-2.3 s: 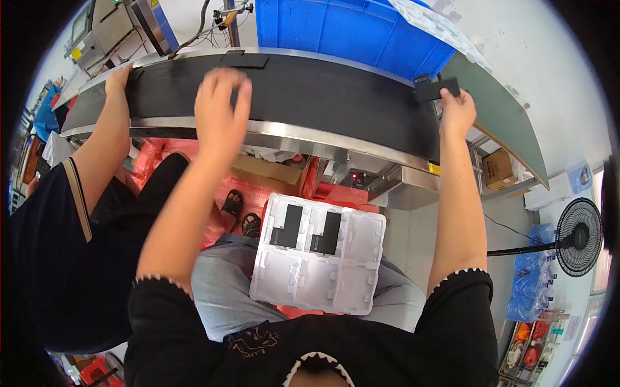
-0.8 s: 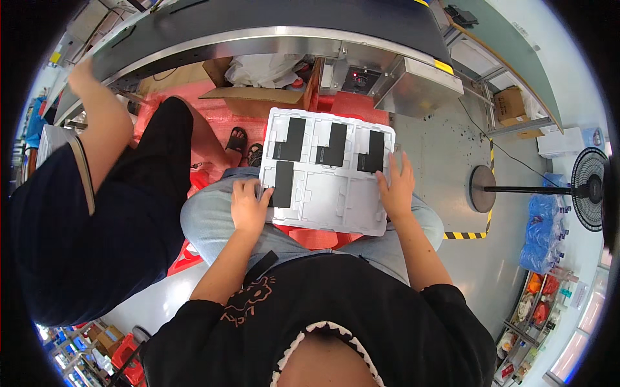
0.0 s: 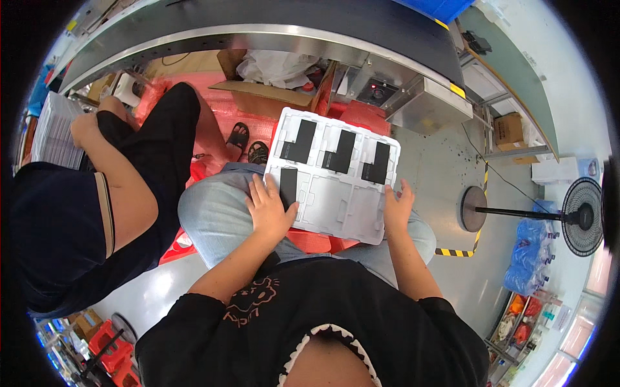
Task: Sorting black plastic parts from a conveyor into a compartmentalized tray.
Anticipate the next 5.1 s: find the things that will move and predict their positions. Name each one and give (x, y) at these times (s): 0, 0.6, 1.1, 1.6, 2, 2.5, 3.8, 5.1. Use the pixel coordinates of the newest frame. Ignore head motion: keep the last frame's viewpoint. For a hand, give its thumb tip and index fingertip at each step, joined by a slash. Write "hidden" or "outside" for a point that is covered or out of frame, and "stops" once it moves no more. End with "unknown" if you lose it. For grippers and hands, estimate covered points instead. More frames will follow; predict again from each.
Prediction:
black L-shaped plastic part: hidden outside (394, 8) (434, 9) (343, 186) (330, 202) (327, 204) hidden
black L-shaped plastic part: hidden hidden outside outside outside outside (363, 212) hidden
white six-compartment tray: hidden hidden (61, 80) (61, 80) (61, 80) (61, 80) (260, 54) (337, 173)
left hand: (292, 204)/(264, 174) (296, 206)/(268, 181) (282, 202)/(256, 182) (285, 208)/(274, 194) (288, 136)/(283, 125) (322, 212)/(330, 194) (194, 73)/(203, 65) (277, 172)/(271, 176)
right hand: (388, 188)/(403, 181) (406, 159)/(422, 146) (419, 8)/(434, 17) (433, 7)/(444, 13) (352, 184)/(352, 159) (449, 74)/(449, 70) (366, 220)/(374, 198) (391, 180)/(393, 190)

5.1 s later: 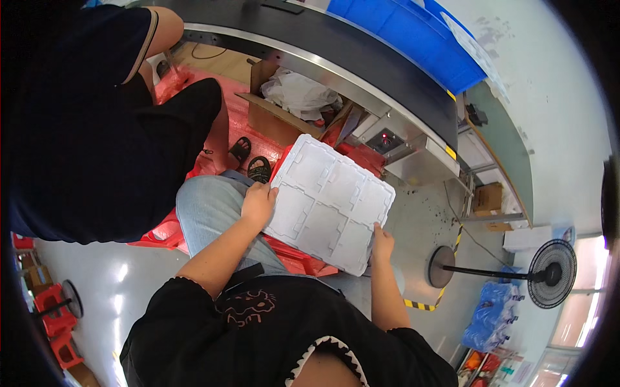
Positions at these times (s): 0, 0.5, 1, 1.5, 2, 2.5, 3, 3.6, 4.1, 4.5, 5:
black L-shaped plastic part: (283, 6) (283, 6) (283, 6) (283, 6) (421, 69) (460, 82) (342, 185) stops
black L-shaped plastic part: hidden hidden hidden (305, 6) (305, 6) (360, 36) (378, 57) (305, 167) (306, 168) (311, 166) (311, 166)
black L-shaped plastic part: hidden hidden hidden outside outside outside outside outside outside (411, 69) (436, 88)
black L-shaped plastic part: hidden hidden hidden hidden hidden (339, 2) (339, 2) (339, 2) (339, 2) (339, 2) (364, 38)
left hand: (276, 190)/(269, 192) (278, 189)/(273, 190) (271, 199)/(268, 195) (258, 206)/(251, 196) (340, 50)/(342, 35) (350, 33)/(357, 19) (380, 47)/(371, 38) (298, 164)/(291, 160) (299, 175)/(281, 150) (338, 88)/(337, 64) (354, 39)/(360, 25)
right hand: (374, 223)/(373, 232) (377, 225)/(377, 234) (366, 246)/(363, 250) (402, 183)/(398, 191) (408, 69)/(428, 83) (456, 89)/(461, 85) (346, 183)/(346, 174) (328, 211)/(331, 194) (360, 158)/(365, 139) (411, 70)/(432, 81) (450, 99)/(455, 88)

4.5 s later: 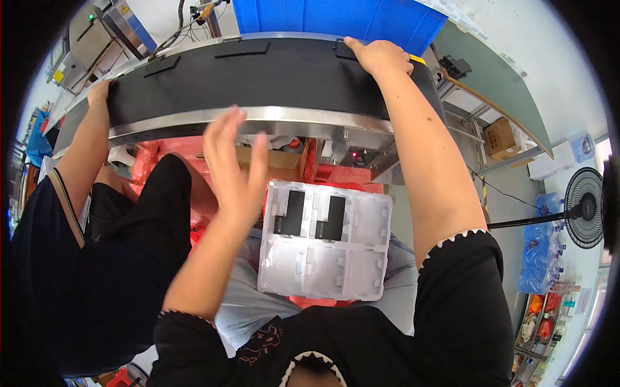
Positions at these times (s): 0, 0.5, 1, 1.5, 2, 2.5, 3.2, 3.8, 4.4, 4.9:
black L-shaped plastic part: (351, 50) (381, 79) (370, 222) stops
black L-shaped plastic part: (242, 48) (277, 45) (303, 103) (278, 255) (287, 258) (283, 262) (282, 267) stops
black L-shaped plastic part: (162, 66) (162, 66) (162, 66) (162, 66) (162, 66) (162, 66) (429, 57) (372, 269) (364, 267) (363, 271)
black L-shaped plastic part: hidden (186, 93) (186, 93) (186, 93) (186, 93) (186, 93) (186, 93) (296, 235) (323, 265) (324, 265)
left hand: (263, 137)/(246, 111) (272, 48)/(272, 28) (283, 93)/(270, 94) (265, 266)/(264, 265) (275, 272)/(266, 271) (282, 273)/(270, 264) (328, 53)/(328, 38) (418, 86)/(390, 76) (319, 282)/(309, 261) (313, 282)/(312, 260)
right hand: (352, 50)/(384, 51) (409, 78)/(409, 58) (374, 211)/(370, 198) (363, 230)/(364, 213) (365, 229)/(365, 204) (411, 61)/(418, 53) (433, 52)/(453, 53) (382, 261)/(379, 246) (355, 294)/(357, 274) (382, 279)/(375, 266)

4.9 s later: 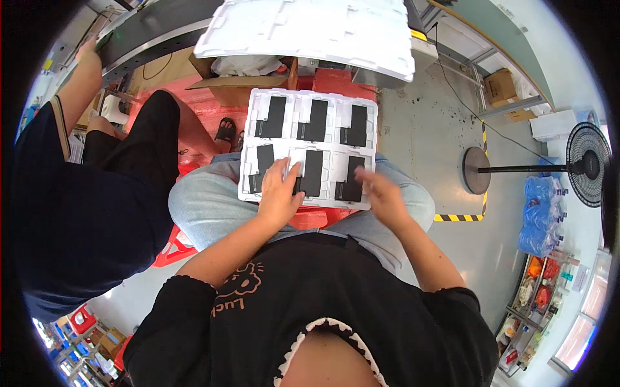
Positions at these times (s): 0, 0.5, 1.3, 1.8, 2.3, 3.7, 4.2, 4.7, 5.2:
white six-compartment tray: (310, 29) (351, 20) (313, 105) (310, 154) (313, 147) stops
black L-shaped plastic part: hidden hidden (145, 12) (145, 12) (145, 12) outside outside (324, 111) (317, 119)
black L-shaped plastic part: hidden hidden hidden (106, 25) (106, 25) (106, 25) outside (259, 18) (271, 115)
left hand: (298, 191)/(296, 164) (280, 159)/(261, 157) (248, 153)/(242, 145) (245, 150)/(239, 141) (255, 139)/(248, 142) (233, 11)/outside outside (241, 37)/(243, 53) (263, 124)/(259, 129)
right hand: (372, 187)/(363, 172) (429, 61)/(428, 70) (450, 168)/(439, 154) (372, 197)/(374, 197) (368, 174)/(374, 180) outside outside (324, 107)/(323, 96) (311, 153)/(314, 128)

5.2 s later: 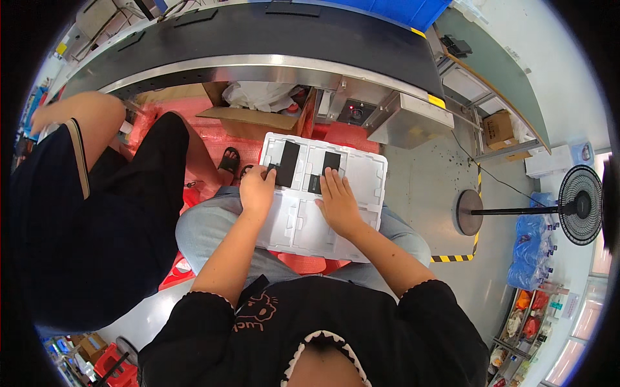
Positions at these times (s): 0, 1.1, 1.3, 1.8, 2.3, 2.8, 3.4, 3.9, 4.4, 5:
black L-shaped plastic part: (293, 9) (386, 27) (408, 23) (370, 174) (365, 181) stops
black L-shaped plastic part: (195, 17) (195, 17) (313, 15) (316, 16) (267, 211) (276, 220) stops
black L-shaped plastic part: (130, 41) (130, 41) (130, 41) (130, 41) hidden hidden (384, 25) (430, 36) (374, 233) (357, 231)
black L-shaped plastic part: hidden (151, 24) (151, 24) (151, 24) (151, 24) (151, 24) (151, 24) (317, 10) (357, 29) (312, 223)
left hand: (272, 169)/(268, 172) (279, 101)/(272, 96) (297, 2)/outside (327, 8)/(316, 1) (256, 212)/(253, 214) (262, 227)/(255, 223) (271, 132)/(265, 123) (297, 14)/outside (348, 14)/(342, 0) (307, 224)/(298, 220)
right hand: (317, 202)/(322, 177) (387, 24)/(406, 27) (413, 19)/(417, 20) (377, 168)/(377, 153) (355, 206)/(361, 188) (385, 178)/(389, 159) (388, 20)/(411, 29) (443, 39)/(446, 34) (371, 230)/(369, 213) (349, 264)/(347, 246)

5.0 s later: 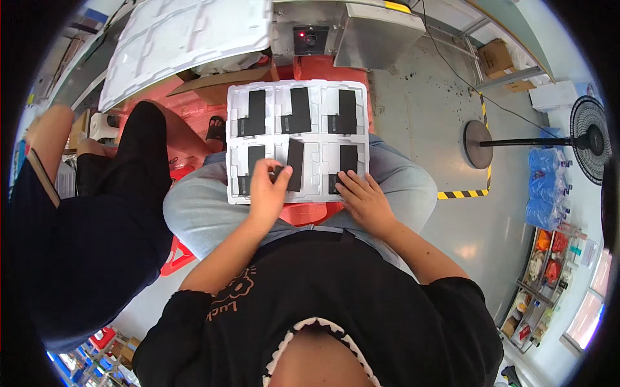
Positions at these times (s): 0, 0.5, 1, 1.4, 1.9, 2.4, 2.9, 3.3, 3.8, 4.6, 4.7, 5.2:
black L-shaped plastic part: (292, 166) (297, 167) (299, 166) (300, 167) (308, 175) hidden hidden hidden hidden hidden hidden hidden
white six-compartment tray: (184, 39) (184, 39) (286, 7) outside (184, 144) (292, 133) (299, 143) (306, 143) (298, 145) (294, 136) stops
black L-shaped plastic part: hidden hidden hidden hidden outside outside outside outside hidden (364, 126) (327, 115) (296, 109)
black L-shaped plastic part: hidden hidden hidden hidden hidden hidden hidden hidden hidden outside outside (236, 99)
left hand: (288, 169)/(278, 167) (298, 185)/(289, 165) (287, 184)/(293, 163) (296, 190)/(299, 161) (309, 136)/(300, 130) (288, 177)/(286, 156) (240, 159)/(226, 142) (245, 160)/(230, 135) (234, 166)/(224, 141) outside outside (231, 107)/(230, 109)
right hand: (346, 206)/(339, 187) (351, 149)/(354, 123) (371, 47)/(345, 17) (420, 54)/(410, 24) (487, 239)/(490, 213) (370, 194)/(352, 180) (355, 203)/(341, 184) outside outside (386, 111)/(379, 108) (346, 104)/(343, 98) (310, 113)/(310, 92)

